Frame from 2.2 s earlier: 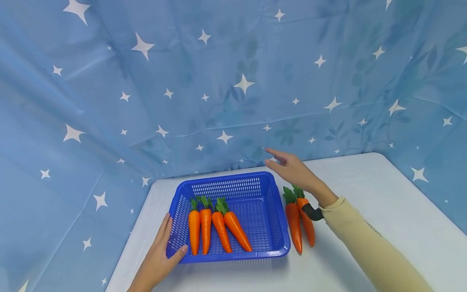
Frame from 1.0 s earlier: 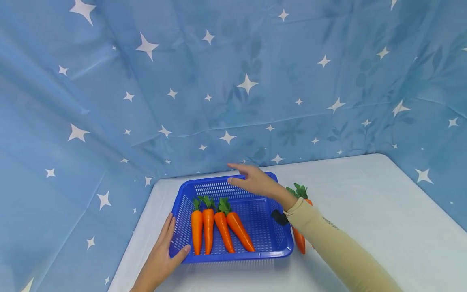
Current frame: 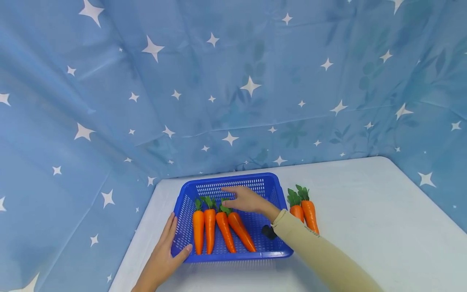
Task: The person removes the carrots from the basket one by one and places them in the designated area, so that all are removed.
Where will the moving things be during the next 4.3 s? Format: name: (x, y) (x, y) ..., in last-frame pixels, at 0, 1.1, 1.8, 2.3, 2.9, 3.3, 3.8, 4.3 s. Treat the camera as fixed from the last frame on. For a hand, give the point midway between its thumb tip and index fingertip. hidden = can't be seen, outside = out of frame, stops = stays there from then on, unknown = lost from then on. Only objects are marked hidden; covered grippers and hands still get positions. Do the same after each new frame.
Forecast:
right hand: (225, 198) (226, 212) (228, 217) (231, 221) (233, 221) (234, 220) (232, 215) (229, 212)

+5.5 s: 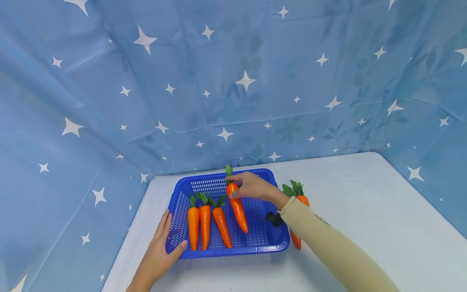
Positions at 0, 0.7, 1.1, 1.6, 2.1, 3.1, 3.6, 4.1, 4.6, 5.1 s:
orange toy carrot with green leaves: (236, 205) (258, 193) (269, 189) (282, 187) (297, 190) (315, 200) (316, 205) (316, 208) stops
right hand: (231, 189) (254, 175) (266, 172) (280, 171) (294, 174) (312, 184) (313, 190) (313, 193) stops

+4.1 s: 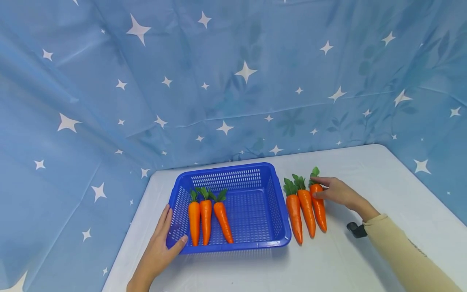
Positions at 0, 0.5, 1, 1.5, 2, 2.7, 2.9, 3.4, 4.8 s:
right hand: (316, 188) (316, 190) (316, 191) (318, 184) (319, 174) (312, 158) (307, 156) (298, 148) (243, 145)

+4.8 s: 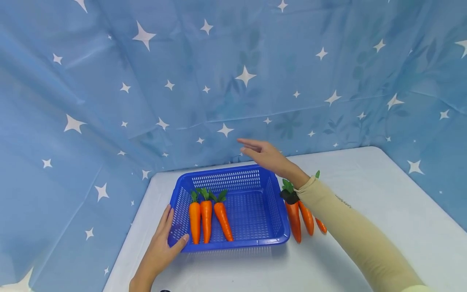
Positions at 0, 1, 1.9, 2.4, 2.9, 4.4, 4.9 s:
right hand: (243, 146) (215, 169) (213, 197) (212, 205) (214, 209) (219, 214) (220, 214)

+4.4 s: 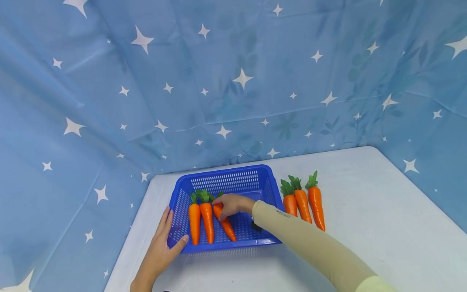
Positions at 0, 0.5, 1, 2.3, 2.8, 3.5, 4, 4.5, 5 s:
orange toy carrot with green leaves: (223, 220) (224, 219) (225, 219) (227, 218) (224, 215) (228, 210) (232, 203) (239, 197) (252, 189)
right hand: (219, 215) (220, 215) (221, 214) (222, 211) (220, 206) (223, 199) (229, 192) (237, 186) (250, 177)

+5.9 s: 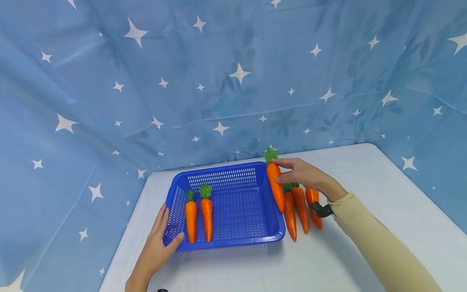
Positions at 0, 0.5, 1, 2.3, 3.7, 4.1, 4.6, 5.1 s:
orange toy carrot with green leaves: (277, 186) (298, 191) (324, 194) (332, 197) (331, 203) stops
right hand: (276, 172) (293, 177) (312, 178) (329, 183) (329, 180) (327, 166) (313, 155) (286, 152)

